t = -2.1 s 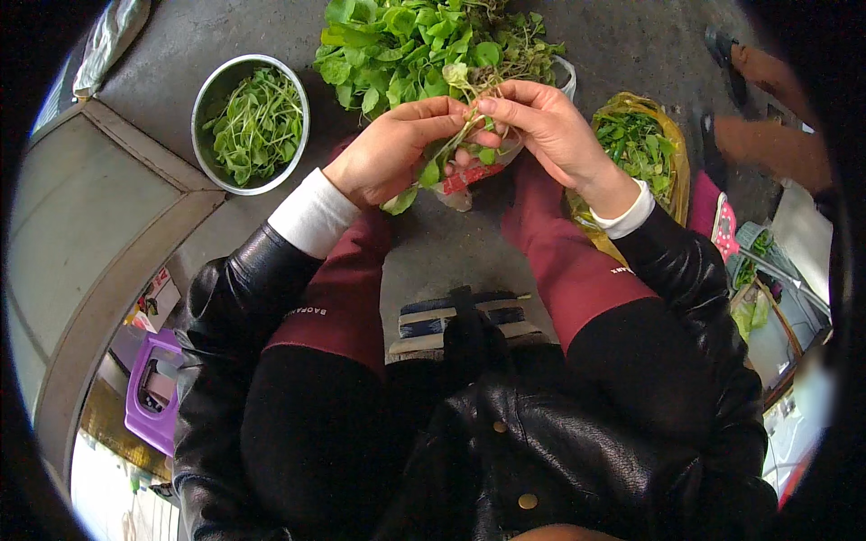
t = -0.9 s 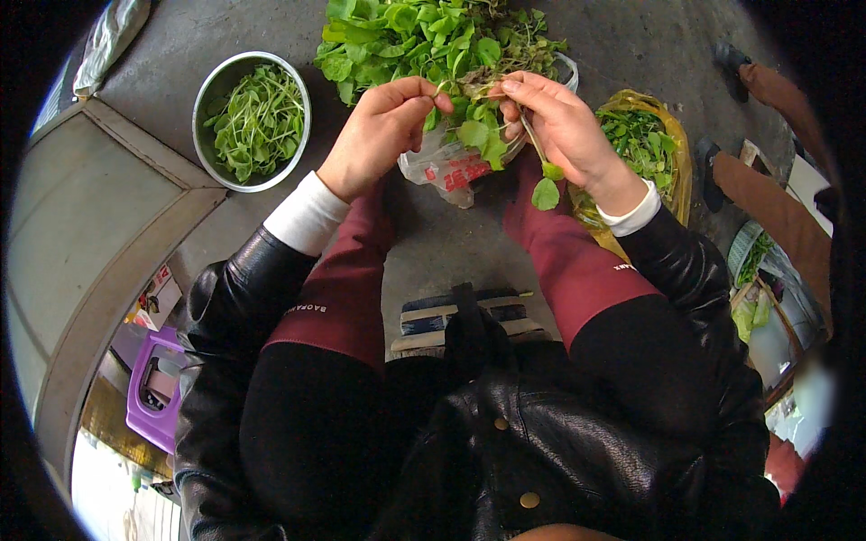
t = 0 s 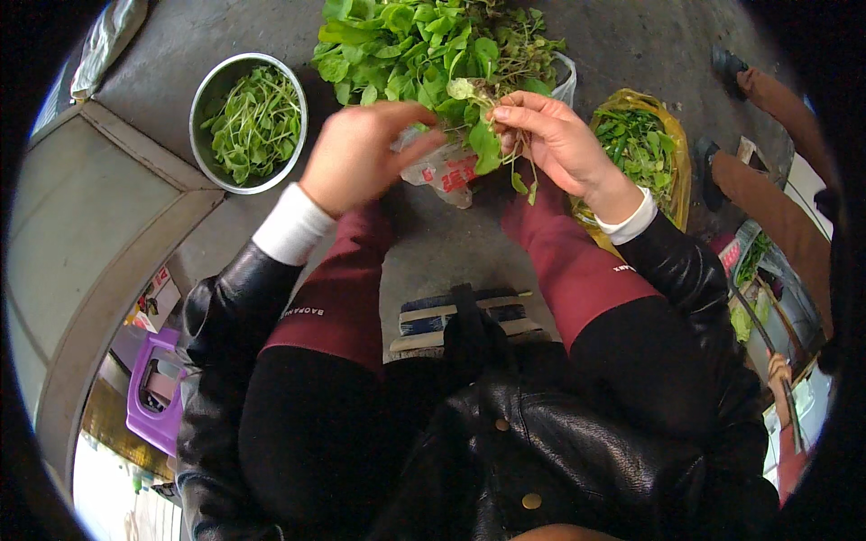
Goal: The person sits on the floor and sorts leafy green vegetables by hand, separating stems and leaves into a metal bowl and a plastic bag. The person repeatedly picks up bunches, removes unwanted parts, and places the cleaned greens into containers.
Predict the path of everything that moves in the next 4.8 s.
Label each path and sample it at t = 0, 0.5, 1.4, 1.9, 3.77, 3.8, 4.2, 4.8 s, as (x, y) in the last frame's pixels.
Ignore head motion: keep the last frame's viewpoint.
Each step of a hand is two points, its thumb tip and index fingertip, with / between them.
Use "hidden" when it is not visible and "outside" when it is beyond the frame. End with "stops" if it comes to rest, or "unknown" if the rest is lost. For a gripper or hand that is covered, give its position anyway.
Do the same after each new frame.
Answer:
leafy plant with muddy root and wilted leaf: (492, 118) (491, 116) (488, 110) (493, 117) (632, 194) (623, 194) (577, 201) (541, 195)
left hand: (429, 135)/(427, 121) (462, 131)/(462, 110) (471, 122)/(484, 128) (470, 116)/(490, 119) (318, 63)/(322, 29) (333, 52)/(338, 21) (330, 79)/(341, 56) (505, 160)/(518, 166)
right hand: (502, 108)/(489, 111) (515, 81)/(489, 76) (495, 91)/(478, 94) (509, 90)/(489, 92) (645, 215)/(639, 203) (639, 218)/(632, 207) (598, 229)/(592, 217) (567, 226)/(563, 213)

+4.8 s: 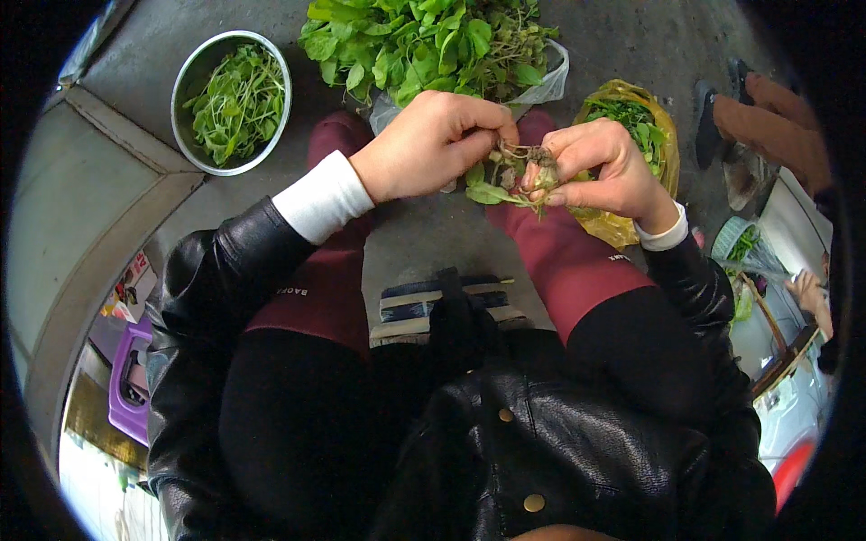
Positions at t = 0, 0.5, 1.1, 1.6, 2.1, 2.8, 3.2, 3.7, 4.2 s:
yellow plastic bag of scraps: (625, 142) (625, 142) (620, 166) (619, 165) (630, 171) (611, 159) (619, 158) (616, 161) (625, 170)
leafy plant with muddy root and wilted leaf: (525, 176) (564, 164) (642, 188) hidden hidden hidden hidden hidden hidden
left hand: (488, 139)/(501, 145) (410, 81)/(432, 60) (243, 126)/(242, 107) (237, 118)/(235, 88) (247, 120)/(245, 90) (258, 119)/(258, 89) (266, 117)/(266, 87) (255, 118)/(255, 89) (271, 109)/(273, 79)
right hand: (552, 207)/(548, 194) (577, 190)/(566, 176) (653, 210)/(662, 201) (624, 137)/(629, 143) (618, 128)/(619, 140) (633, 99)/(639, 72) (679, 111)/(678, 105) (638, 81)/(638, 79) (697, 140)/(695, 133)

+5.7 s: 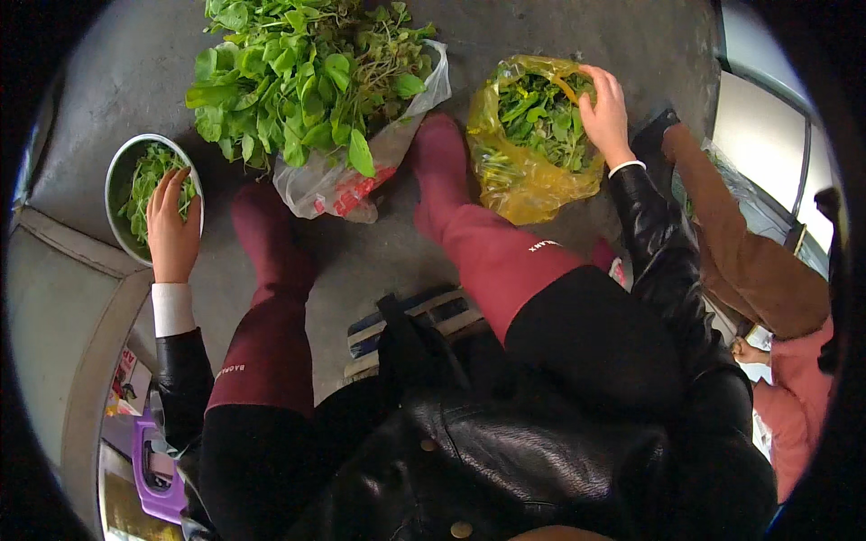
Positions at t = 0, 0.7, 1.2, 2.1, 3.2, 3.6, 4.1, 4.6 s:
yellow plastic bag of scraps: (536, 137) (535, 148) (533, 143) (544, 120) stops
small green leaf sprig: hidden hidden hidden (407, 86) (353, 157) (252, 152) hidden hidden
left hand: (191, 195)/(186, 166) (194, 190)/(191, 159) (190, 193)/(186, 163) (215, 179)/(213, 170) (342, 147)/(347, 138) (244, 155)/(241, 154) (168, 201)/(157, 169) (199, 196)/(190, 160)
right hand: (583, 91)/(580, 69) (570, 85)/(575, 93) (561, 58)/(557, 60) (435, 89)/(431, 83) (369, 125)/(362, 124) (430, 110)/(430, 101) (461, 89)/(460, 79) (378, 72)/(389, 82)

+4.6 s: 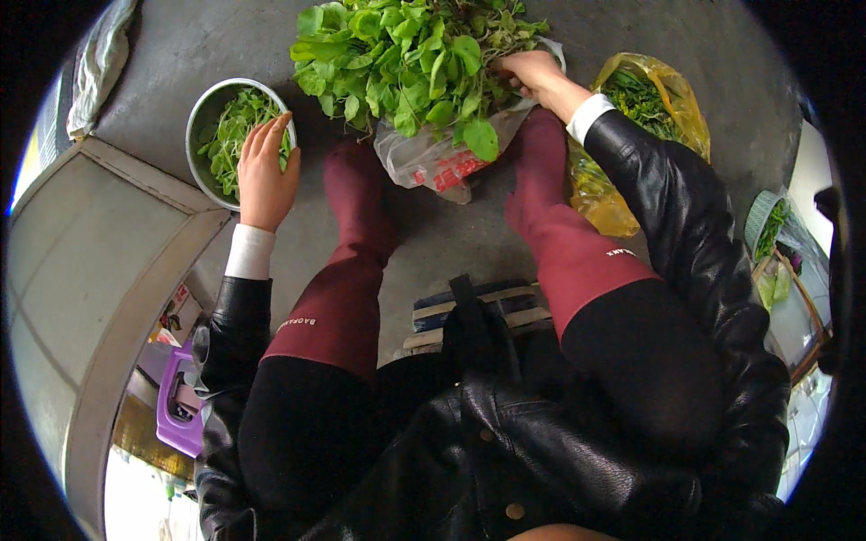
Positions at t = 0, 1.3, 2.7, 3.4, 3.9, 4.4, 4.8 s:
thin stem with oval leaf: (498, 73) (540, 120) hidden hidden hidden hidden hidden
long pale-stemmed sprig: hidden hidden hidden (502, 89) (470, 104) (619, 63) (654, 136)
left hand: (292, 149)/(287, 112) (325, 183)/(312, 146) (225, 157)/(222, 149) (368, 151)/(377, 137) (453, 112)/(479, 138) (259, 112)/(274, 122) (234, 155)/(224, 135)
right hand: (486, 59)/(496, 70) (530, 70)/(514, 66) (629, 134)/(640, 120) (514, 52)/(507, 59) (502, 71)/(482, 81) (663, 74)/(652, 66) (652, 136)/(663, 127)

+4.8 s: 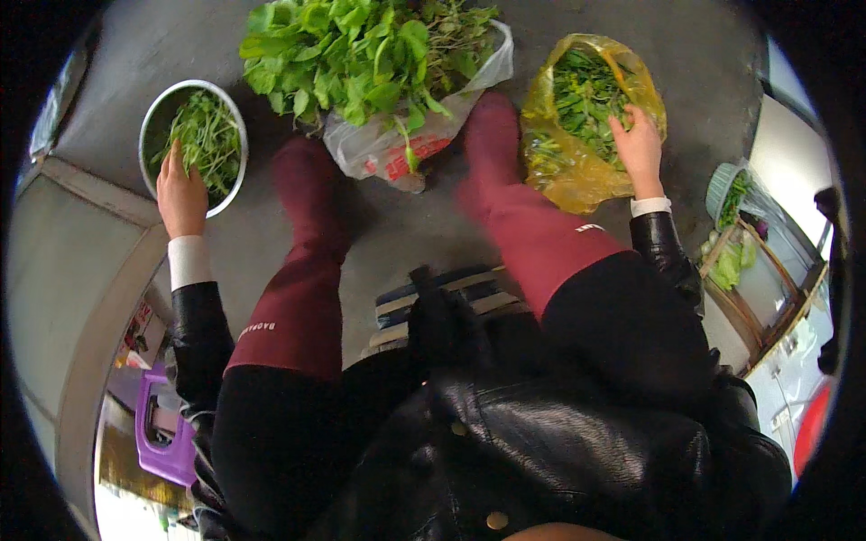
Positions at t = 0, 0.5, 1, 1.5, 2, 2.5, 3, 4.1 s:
single leaf with thin stalk: (409, 149) (413, 151) (388, 142) (358, 164) (319, 146) (179, 170) hidden hidden
left hand: (188, 162)/(177, 142) (242, 155)/(241, 148) (332, 163)/(337, 155) (361, 178)/(368, 165) (281, 157)/(281, 148) (185, 165)/(181, 169) (235, 155)/(223, 160) (252, 156)/(250, 149)
right hand: (607, 115)/(618, 106) (403, 154)/(388, 136) (409, 174)/(395, 167) (409, 197)/(377, 181) (418, 191)/(373, 173) (472, 56)/(467, 49) (455, 54)/(444, 36) (463, 62)/(440, 27)

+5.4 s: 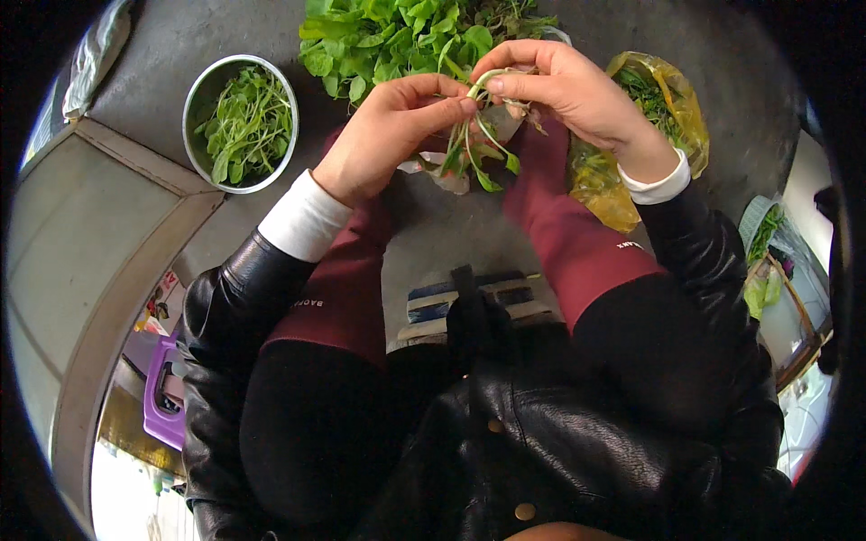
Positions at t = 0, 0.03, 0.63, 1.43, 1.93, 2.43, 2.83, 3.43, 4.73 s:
branching leafy plant with pale stems: (480, 115) (480, 116) (485, 113) (476, 126) (482, 118) (513, 109) (521, 110) (473, 87) (649, 149)
left hand: (466, 100)/(479, 108) (463, 102)/(476, 109) (452, 103)/(461, 120) (450, 112)/(456, 126) (422, 81)/(451, 92) (384, 90)/(401, 90) (235, 112)/(220, 97) (451, 105)/(455, 110) (246, 140)/(224, 112)
right hand: (490, 85)/(475, 82) (490, 89)/(474, 83) (500, 116)/(462, 93) (460, 100)/(463, 99) (476, 81)/(462, 93) (498, 64)/(480, 72) (515, 42)/(495, 51) (497, 48)/(473, 49) (661, 135)/(663, 125)

